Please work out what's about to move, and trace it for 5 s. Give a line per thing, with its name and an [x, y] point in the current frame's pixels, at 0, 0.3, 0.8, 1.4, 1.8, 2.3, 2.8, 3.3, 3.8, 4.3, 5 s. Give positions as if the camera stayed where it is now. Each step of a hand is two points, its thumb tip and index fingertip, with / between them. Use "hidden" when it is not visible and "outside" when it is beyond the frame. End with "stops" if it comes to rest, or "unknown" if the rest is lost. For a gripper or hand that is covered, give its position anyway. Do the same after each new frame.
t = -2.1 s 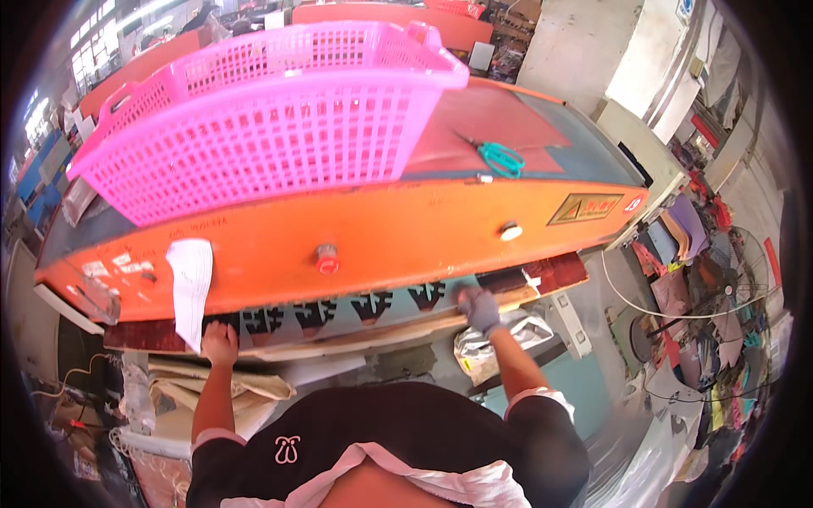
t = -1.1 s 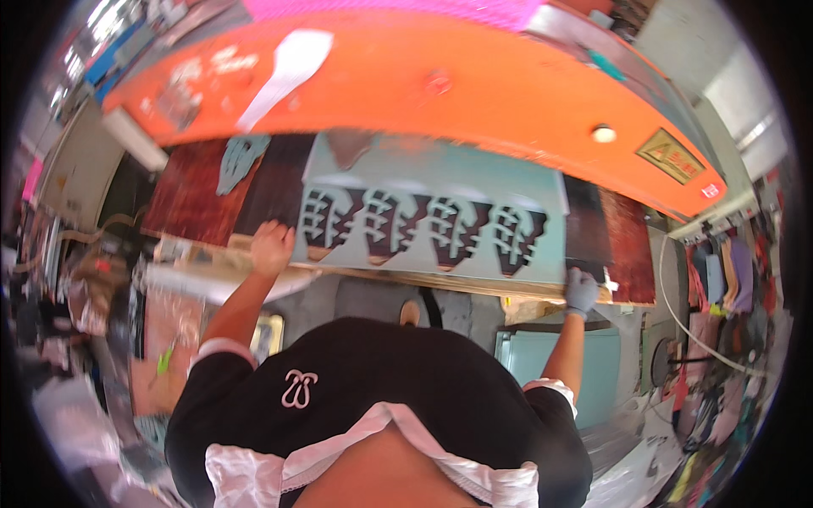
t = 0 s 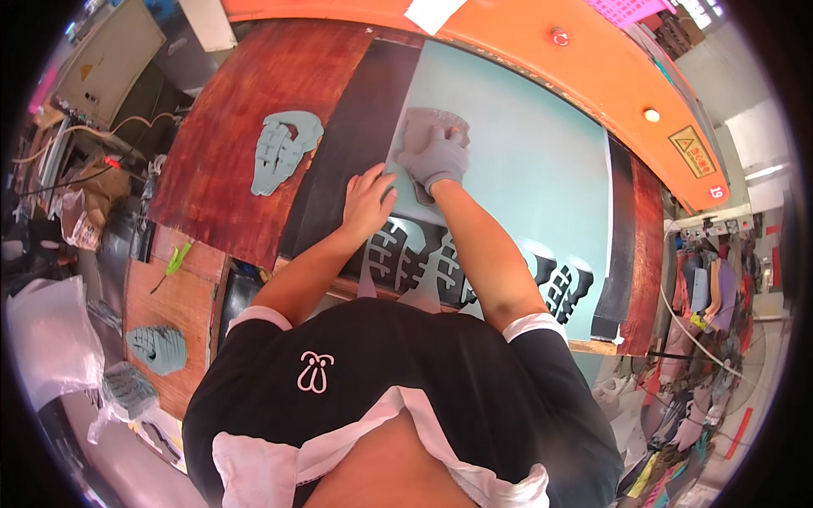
red-brown sliding press table with black mat: [445, 171] [445, 171] [445, 171] [445, 171] [458, 214] [464, 257] [500, 275] [506, 243] [464, 202] [486, 183] [486, 183]
grey-brown metal cutting die: [434, 142] [487, 145] [491, 162] [490, 166] [490, 166] [490, 166] [490, 166] [490, 166] [490, 166] [498, 169] [555, 180]
large teal sheet with cut-outs: [502, 178] [502, 178] [502, 178] [502, 178] [496, 229] [493, 198] stops
left hand: [394, 192]/[394, 175] [390, 189]/[389, 173] [390, 190]/[389, 173] [367, 235]/[365, 217] [360, 267]/[345, 276] [345, 247]/[332, 255] [337, 231]/[327, 239] [351, 213]/[339, 216] [349, 245]/[338, 257] [439, 216]/[443, 195] [447, 220]/[453, 199]
right hand: [407, 155]/[443, 131] [473, 143]/[493, 133] [464, 171]/[495, 155] [517, 253]/[526, 247] [504, 306]/[510, 309] [650, 265]/[641, 262] [583, 298]/[585, 300] [590, 289]/[587, 294] [598, 316]/[596, 318] [467, 185]/[500, 169] [544, 185]/[552, 174]

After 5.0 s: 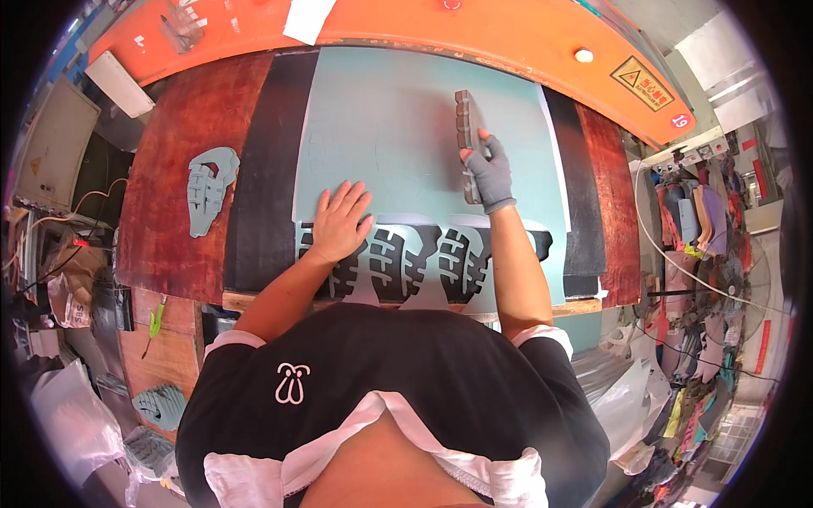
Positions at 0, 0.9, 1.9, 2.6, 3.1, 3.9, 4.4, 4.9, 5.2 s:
red-brown sliding press table with black mat: [394, 168] [394, 168] [399, 184] [436, 262] [452, 276] [442, 302] [454, 289] [476, 313] [476, 313]
grey-brown metal cutting die: [470, 144] [467, 156] [457, 143] [457, 143] [457, 143] [457, 143] [457, 143] [493, 248] [486, 251]
large teal sheet with cut-outs: [429, 165] [429, 165] [425, 176] [433, 246] [460, 253] [486, 293] [488, 285] [502, 317] [502, 317]
left hand: [367, 219]/[366, 196] [367, 219]/[367, 197] [324, 286]/[317, 291] [353, 291]/[340, 292] [395, 274]/[379, 270] [411, 339]/[396, 337] [404, 383]/[393, 380] [455, 307]/[452, 286] [451, 302]/[448, 270]
right hand: [459, 152]/[473, 133] [443, 172]/[470, 146] [492, 281]/[498, 284] [611, 210]/[602, 205] [582, 254]/[581, 259] [589, 290]/[587, 295] [592, 311]/[592, 311] [461, 264]/[493, 231] [462, 263]/[487, 228]

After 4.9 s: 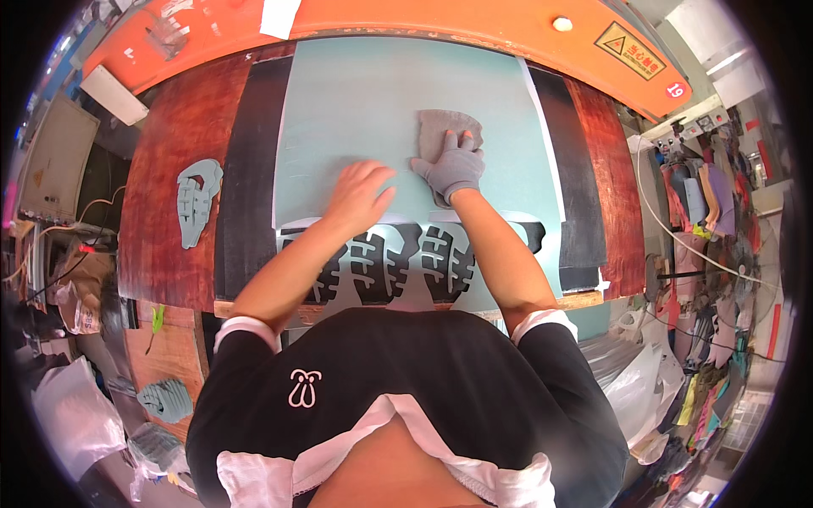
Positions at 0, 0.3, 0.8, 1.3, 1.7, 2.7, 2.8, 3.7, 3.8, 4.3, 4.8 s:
red-brown sliding press table with black mat: [387, 165] [387, 165] [387, 165] [387, 165] [387, 165] [383, 162] [378, 170] [344, 131] [347, 124] [337, 151] [318, 226]
grey-brown metal cutting die: [448, 146] [440, 147] [492, 154] [496, 154] [495, 159] [473, 119] [473, 119] [473, 119] [473, 119] [473, 119] [484, 235]
large teal sheet with cut-outs: [413, 165] [413, 165] [413, 165] [413, 165] [413, 165] [398, 159] [391, 167] [371, 125] [377, 120] [366, 163] [356, 248]
left hand: [396, 193]/[394, 172] [407, 202]/[404, 169] [398, 206]/[400, 182] [395, 206]/[398, 180] [394, 211]/[397, 186] [307, 246]/[298, 243] [303, 241]/[291, 237] [294, 132]/[284, 130] [297, 126]/[285, 124] [280, 224]/[269, 214] [277, 392]/[269, 383]
right hand: [418, 164]/[455, 136] [417, 161]/[447, 131] [468, 162]/[495, 140] [471, 168]/[499, 143] [471, 175]/[500, 149] [527, 240]/[533, 236] [522, 226]/[527, 223] [533, 157]/[539, 164] [538, 157]/[543, 163] [546, 237]/[548, 239] [456, 286]/[500, 261]

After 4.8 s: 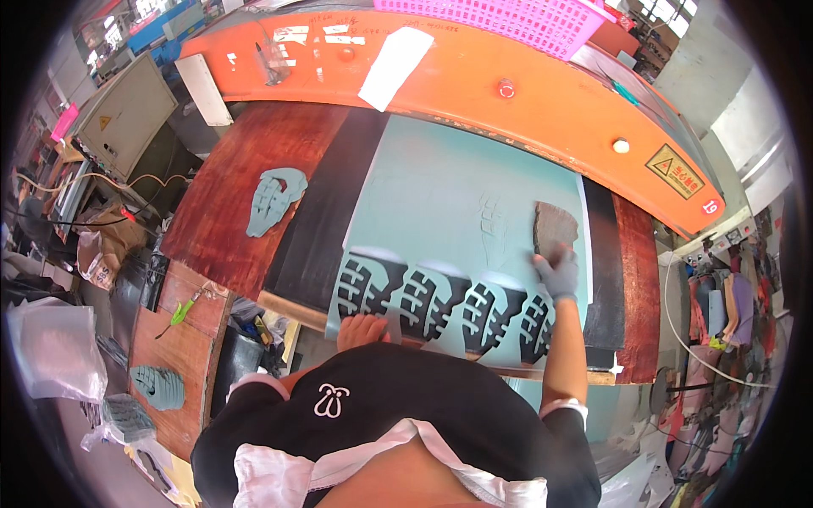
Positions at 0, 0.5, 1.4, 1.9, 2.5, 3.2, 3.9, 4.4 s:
grey-brown metal cutting die: [554, 236] [550, 231] [612, 283] stops
large teal sheet with cut-outs: [467, 235] [467, 235] [489, 226] [492, 224] [480, 229] [476, 220] [474, 221] [463, 201]
left hand: [387, 332]/[385, 318] [379, 335]/[379, 321] [360, 275]/[358, 257] [406, 239]/[407, 209] [396, 248]/[408, 221] [350, 206]/[347, 214] [367, 196]/[371, 203] [352, 225]/[367, 219]
right hand: [540, 261]/[568, 246] [537, 233]/[561, 222] [555, 284]/[571, 269] [555, 286]/[569, 272] [476, 261]/[493, 247] [469, 252]/[490, 240] [369, 212]/[376, 210] [363, 222]/[374, 202]

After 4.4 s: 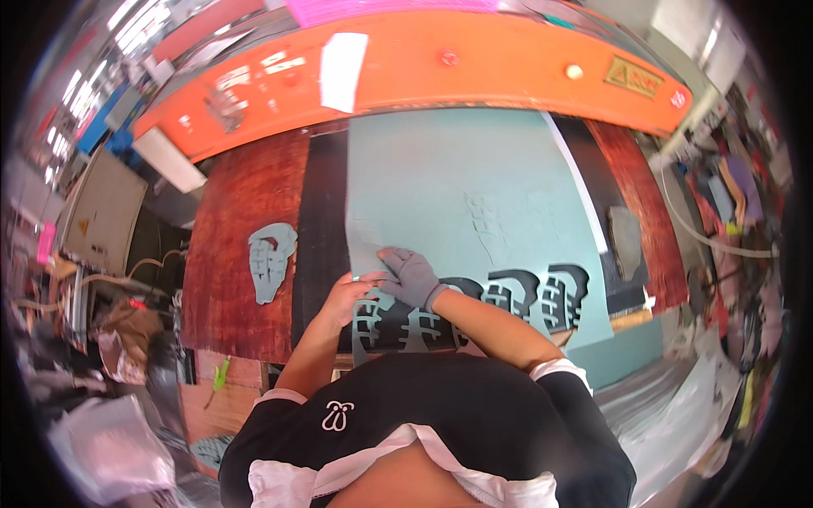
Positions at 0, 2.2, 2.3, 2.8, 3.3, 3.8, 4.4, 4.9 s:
large teal sheet with cut-outs: [464, 222] [440, 226] [441, 226] [463, 231] [465, 224] [465, 221] [462, 216] [465, 207]
bunch of teal cut shoe pieces: hidden [490, 126] [468, 141] [464, 221] [463, 229] [477, 217] [436, 235] [437, 224]
left hand: [368, 288]/[380, 275] [351, 286]/[341, 271] [346, 286]/[328, 269] [457, 284]/[467, 290] [461, 268]/[473, 263] [457, 265]/[472, 262] [432, 270]/[445, 263] [436, 268]/[453, 264]
right hand: [378, 284]/[380, 259] [499, 118]/[499, 120] [494, 143]/[495, 142] [474, 253]/[479, 251] [476, 279]/[472, 257] [494, 224]/[488, 231] [448, 278]/[437, 254] [452, 254]/[449, 249]

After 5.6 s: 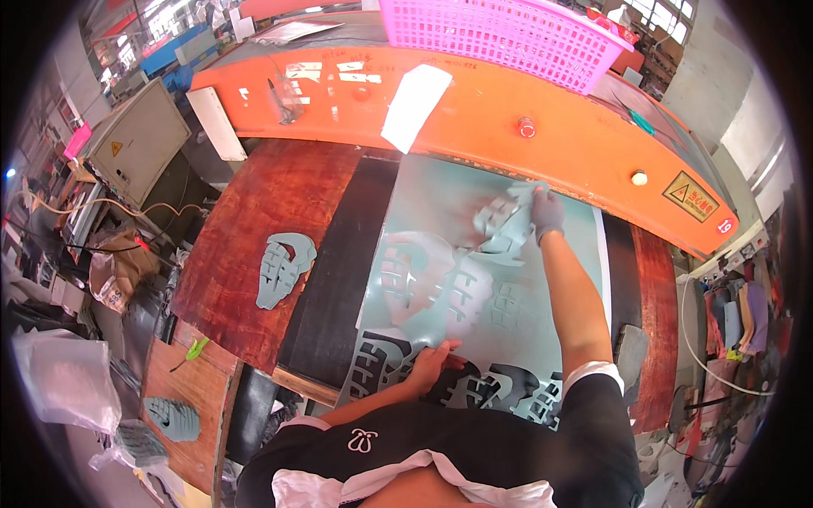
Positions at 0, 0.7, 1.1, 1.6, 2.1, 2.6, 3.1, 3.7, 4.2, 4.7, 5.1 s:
large teal sheet with cut-outs: [483, 286] [479, 299] [491, 314] [506, 317] [500, 302] [502, 302] [518, 334] [521, 332] [524, 320] [528, 317] [521, 314]
bunch of teal cut shoe pieces: [506, 218] [572, 182] [563, 276] [514, 316] [541, 267] [611, 234] [570, 309] [569, 323] [566, 311] [580, 284] [661, 225]
left hand: [446, 342]/[459, 343] [444, 342]/[457, 343] [460, 350]/[474, 357] [485, 349]/[494, 358] [486, 351]/[501, 355] [485, 349]/[497, 354] [485, 392]/[480, 366] [547, 361]/[557, 366] [554, 351]/[568, 350] [553, 361]/[556, 335] [542, 368]/[546, 341]
right hand: [537, 188]/[531, 197] [593, 164]/[581, 173] [585, 253]/[585, 267] [502, 361]/[505, 343] [570, 250]/[569, 251] [615, 255]/[617, 244] [574, 329]/[574, 323] [562, 365]/[567, 343] [571, 341]/[565, 330] [599, 271]/[592, 279] [682, 218]/[671, 219]

